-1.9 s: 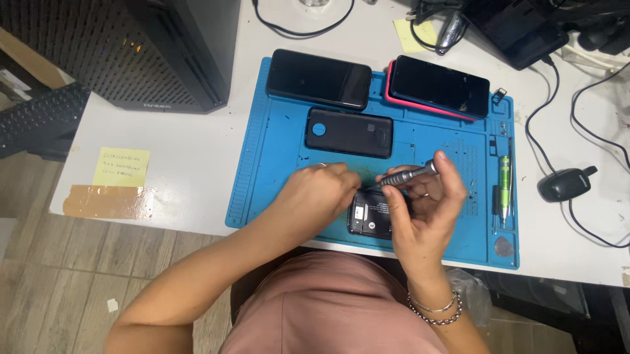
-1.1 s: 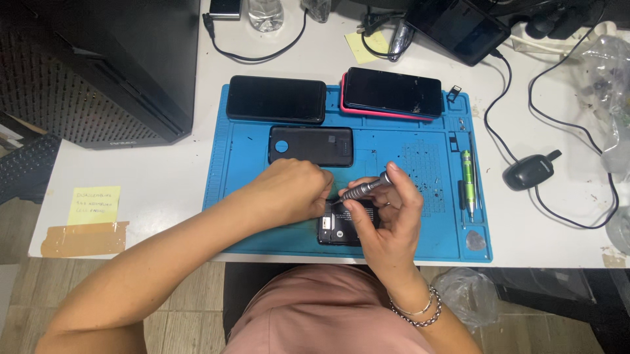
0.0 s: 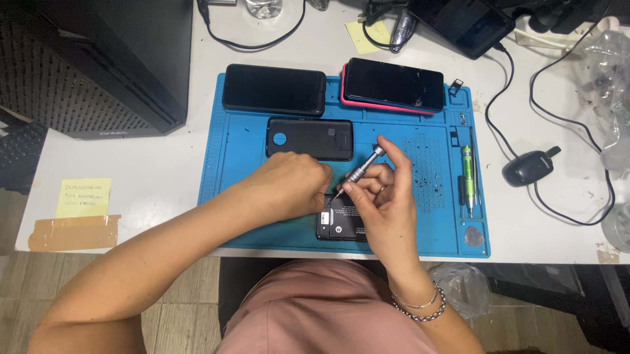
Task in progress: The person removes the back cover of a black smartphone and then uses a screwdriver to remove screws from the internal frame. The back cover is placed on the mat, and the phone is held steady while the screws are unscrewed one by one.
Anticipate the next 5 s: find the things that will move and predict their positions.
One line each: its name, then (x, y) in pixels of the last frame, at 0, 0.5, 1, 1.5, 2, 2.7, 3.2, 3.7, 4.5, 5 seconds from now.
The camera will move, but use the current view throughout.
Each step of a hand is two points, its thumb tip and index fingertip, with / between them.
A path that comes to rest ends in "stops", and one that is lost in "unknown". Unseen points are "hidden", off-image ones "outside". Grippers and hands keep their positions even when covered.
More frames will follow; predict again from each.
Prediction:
silver precision screwdriver: (359, 172) (357, 173) (357, 172) (358, 172) (356, 174) (357, 174) (358, 174) (357, 175) (351, 214) (339, 217)
left hand: (316, 194)/(312, 193) (317, 193)/(311, 191) (305, 191)/(308, 189) (313, 191)/(313, 195) (320, 191)/(322, 188) (252, 194)/(252, 192) (255, 189)/(256, 189) (253, 192)/(258, 189) (316, 237)/(318, 189) (315, 237)/(317, 189)
right hand: (349, 187)/(385, 141) (348, 187)/(385, 141) (348, 187)/(384, 140) (349, 188)/(385, 141) (348, 188)/(385, 141) (348, 185)/(385, 139) (349, 185)/(386, 140) (347, 187)/(386, 140) (347, 229)/(372, 191) (333, 232)/(355, 195)

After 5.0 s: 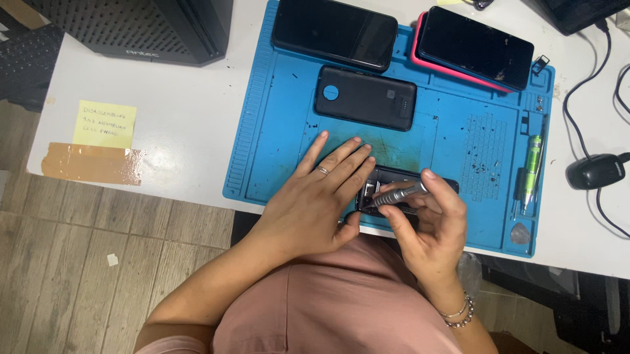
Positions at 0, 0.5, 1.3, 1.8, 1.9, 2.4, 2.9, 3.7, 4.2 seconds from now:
silver precision screwdriver: (397, 196) (383, 203) (381, 202) (379, 202) (378, 207) (380, 203) stops
right hand: (384, 210)/(425, 176) (366, 219)/(401, 189) (361, 218)/(398, 184) (375, 214)/(397, 184) (382, 218)/(394, 192) (357, 221)/(394, 186) (375, 214)/(393, 185) (387, 213)/(393, 190) (386, 209)/(389, 191)

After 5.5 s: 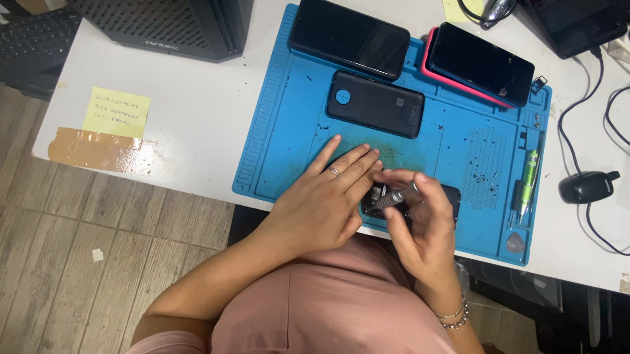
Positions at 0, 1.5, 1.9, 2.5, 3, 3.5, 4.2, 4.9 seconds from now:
silver precision screwdriver: (393, 199) (398, 199) (400, 200) (395, 200) (396, 202) (403, 202) (426, 204) (430, 198)
left hand: (360, 210)/(381, 164) (360, 211)/(382, 163) (361, 211)/(384, 163) (361, 209)/(382, 163) (361, 209)/(382, 167) (365, 212)/(382, 179) (361, 197)/(363, 193) (307, 154)/(313, 150)
right hand: (389, 210)/(416, 178) (388, 212)/(427, 180) (390, 214)/(430, 184) (386, 213)/(420, 184) (398, 214)/(419, 187) (402, 214)/(430, 187) (414, 210)/(466, 194) (423, 206)/(475, 187)

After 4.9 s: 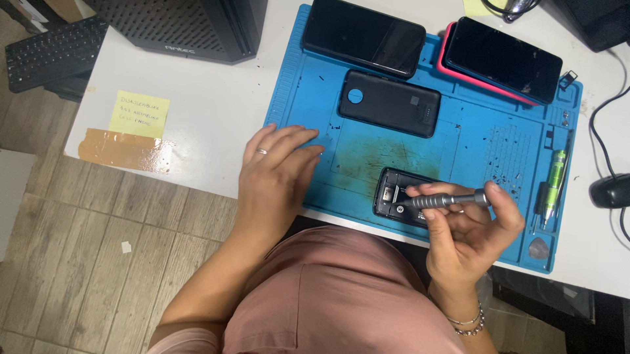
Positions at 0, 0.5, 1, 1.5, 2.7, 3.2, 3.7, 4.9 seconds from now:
silver precision screwdriver: (441, 201) (436, 207) (425, 208) (414, 207) (414, 204) (418, 210) (465, 204) (471, 205)
left hand: (316, 154)/(322, 150) (385, 214)/(400, 180) (384, 214)/(400, 178) (383, 214)/(398, 177) (383, 215)/(397, 180) (383, 214)/(396, 181) (387, 211)/(396, 209) (356, 175)/(359, 176)
right hand: (435, 208)/(488, 190) (421, 219)/(473, 193) (413, 221)/(459, 196) (419, 218)/(441, 195) (412, 216)/(440, 184) (432, 210)/(436, 195) (446, 210)/(513, 190) (446, 215)/(529, 191)

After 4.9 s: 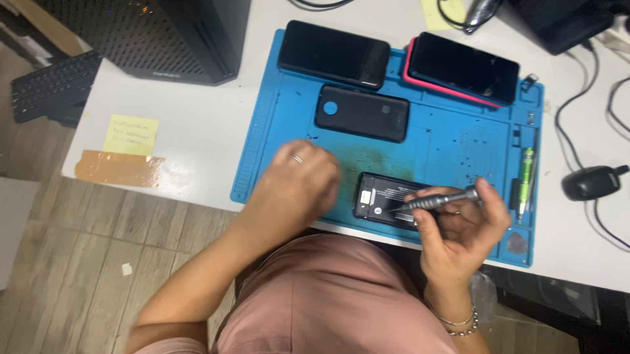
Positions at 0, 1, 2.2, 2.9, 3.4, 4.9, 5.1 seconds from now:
silver precision screwdriver: (436, 201) (435, 199) (406, 154) (395, 155) (392, 156) (420, 194) (403, 195)
left hand: (330, 179)/(332, 180) (297, 163)/(295, 153) (366, 222)/(372, 156) (366, 222)/(370, 155) (365, 222)/(369, 154) (359, 218)/(369, 152) (365, 222)/(370, 154)
right hand: (416, 212)/(485, 183) (418, 206)/(478, 183) (390, 166)/(434, 131) (391, 172)/(413, 135) (386, 172)/(412, 137) (407, 205)/(457, 181) (391, 210)/(432, 181)

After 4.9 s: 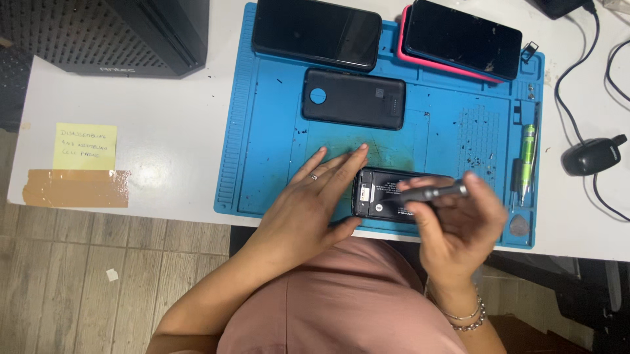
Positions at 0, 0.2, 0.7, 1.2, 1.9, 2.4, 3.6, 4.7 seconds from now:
silver precision screwdriver: (426, 194) (408, 197) (410, 199) (381, 208) (463, 253) (565, 254) (471, 189) (489, 196)
black Motorola battery: (396, 195) (396, 195) (396, 195) (396, 195) (403, 195) (400, 156) (405, 149) (390, 111)
black smartphone with open back: (403, 196) (400, 197) (404, 196) (403, 195) (407, 200) (417, 202) (413, 204) (415, 208)
left hand: (359, 220)/(366, 150) (366, 224)/(368, 153) (367, 220)/(373, 159) (364, 217)/(365, 149) (400, 230)/(412, 171) (399, 179)/(400, 144) (377, 226)/(389, 182) (368, 134)/(386, 106)
right hand: (411, 205)/(469, 180) (395, 212)/(441, 181) (394, 214)/(437, 179) (371, 217)/(351, 204) (435, 258)/(507, 261) (519, 250)/outside (451, 204)/(507, 161) (467, 205)/(540, 172)

